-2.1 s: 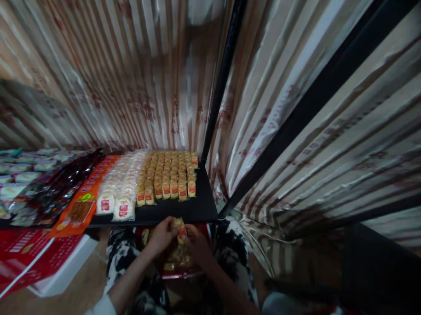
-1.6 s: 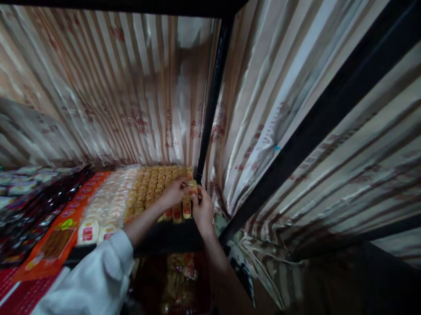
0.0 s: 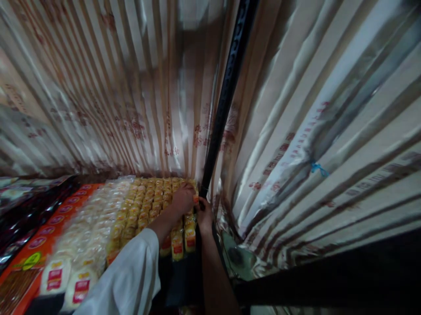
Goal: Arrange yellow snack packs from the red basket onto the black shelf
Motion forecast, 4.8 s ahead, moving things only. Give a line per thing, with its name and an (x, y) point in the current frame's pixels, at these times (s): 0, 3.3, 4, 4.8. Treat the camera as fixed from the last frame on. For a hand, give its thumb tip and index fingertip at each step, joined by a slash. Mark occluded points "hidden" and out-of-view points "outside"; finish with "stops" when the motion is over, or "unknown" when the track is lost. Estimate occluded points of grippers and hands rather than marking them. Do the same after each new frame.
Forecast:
yellow snack pack with red label: hidden outside (165, 311) (202, 199)
left hand: (192, 198)/(196, 199) outside (159, 304)/(163, 277) (198, 193)/(206, 188)
right hand: (198, 204)/(198, 198) outside outside/(170, 313) (207, 214)/(208, 199)

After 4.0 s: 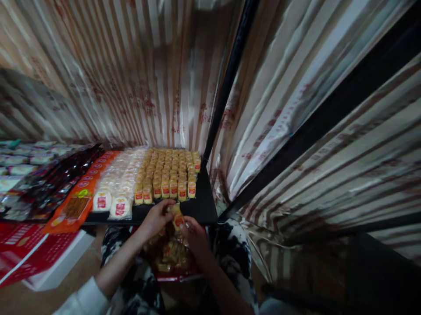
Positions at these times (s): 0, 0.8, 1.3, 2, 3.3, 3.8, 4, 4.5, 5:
yellow snack pack with red label: (178, 217) (205, 162) (201, 167) (199, 164) (197, 168) stops
yellow snack pack with red label: hidden hidden hidden hidden hidden hidden (176, 242) (172, 239) (169, 235)
left hand: (174, 213)/(176, 204) (202, 158)/(209, 155) (199, 164)/(203, 164) (198, 164)/(201, 163) unknown
right hand: (180, 225)/(180, 221) (208, 171)/(209, 163) (203, 178)/(203, 171) (201, 179)/(200, 171) unknown

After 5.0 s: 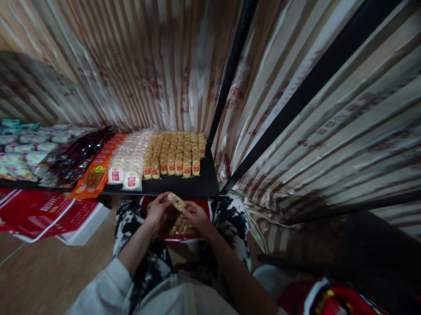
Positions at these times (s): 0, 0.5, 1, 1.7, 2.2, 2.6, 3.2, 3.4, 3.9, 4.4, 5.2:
yellow snack pack with red label: (176, 202) (179, 201) (182, 199) (199, 164) (210, 152) (207, 153) (205, 153) (206, 149) (203, 153) stops
left hand: (174, 201)/(170, 195) (176, 205)/(173, 195) (175, 201)/(174, 189) (199, 159)/(201, 150) (210, 149)/(216, 146) (207, 149)/(210, 150) (206, 149)/(209, 147) (204, 148)/(209, 145) (180, 207)/(187, 206) (155, 207)/(157, 203) (154, 205)/(157, 200)
right hand: (181, 211)/(183, 205) (191, 205)/(188, 204) (189, 204)/(192, 193) (204, 171)/(204, 166) (211, 161)/(213, 152) (208, 162)/(208, 154) (206, 163)/(204, 156) (207, 162)/(204, 156) (201, 189)/(198, 185) (171, 211)/(166, 212) (174, 216)/(170, 216)

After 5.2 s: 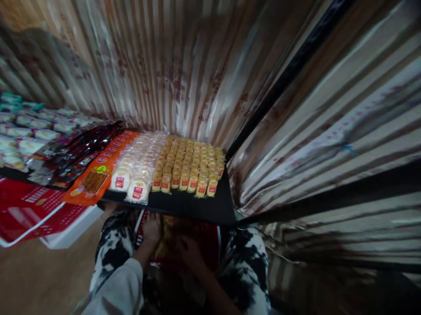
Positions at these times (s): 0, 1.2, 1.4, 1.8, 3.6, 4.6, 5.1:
yellow snack pack with red label: hidden (198, 249) (208, 232) (217, 214) (221, 174) stops
left hand: (155, 221)/(159, 214) (196, 252)/(188, 235) (201, 241)/(194, 232) (214, 226)/(207, 218) (218, 203)/(224, 198) (171, 250)/(175, 252) (172, 247)/(176, 244)
right hand: (179, 241)/(173, 240) (207, 244)/(205, 230) (213, 235)/(213, 220) (220, 217)/(220, 206) (222, 179)/(226, 173) unknown

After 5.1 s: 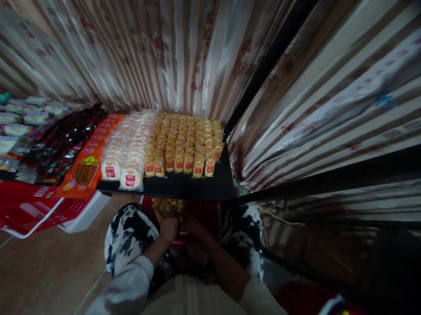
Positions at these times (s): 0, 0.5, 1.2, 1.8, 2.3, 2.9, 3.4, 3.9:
yellow snack pack with red label: hidden (184, 216) (187, 216) (193, 211) (196, 209) (211, 191) (225, 164) hidden
left hand: (175, 225)/(179, 221) (173, 218)/(175, 210) (178, 231)/(180, 205) (186, 219)/(187, 208) (193, 216)/(191, 208) (209, 205)/(205, 198) (216, 185)/(217, 179) (211, 184)/(215, 179)
right hand: (181, 223)/(177, 217) (191, 218)/(189, 215) (196, 226)/(192, 209) (202, 218)/(199, 205) (208, 208)/(204, 206) (214, 197)/(214, 184) (228, 169)/(231, 161) unknown

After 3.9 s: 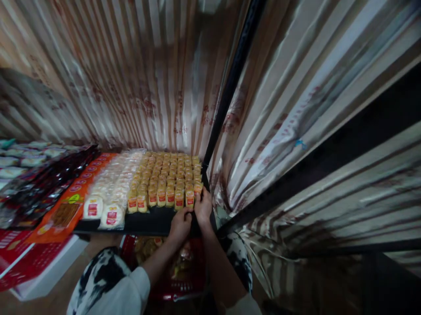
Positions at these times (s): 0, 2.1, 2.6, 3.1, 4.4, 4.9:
yellow snack pack with red label: hidden hidden hidden (162, 255) (180, 230) (200, 205)
left hand: (190, 216)/(193, 211) (175, 256)/(174, 253) (175, 256)/(177, 252) (152, 253)/(155, 248) (181, 231)/(180, 221) (193, 206)/(192, 199)

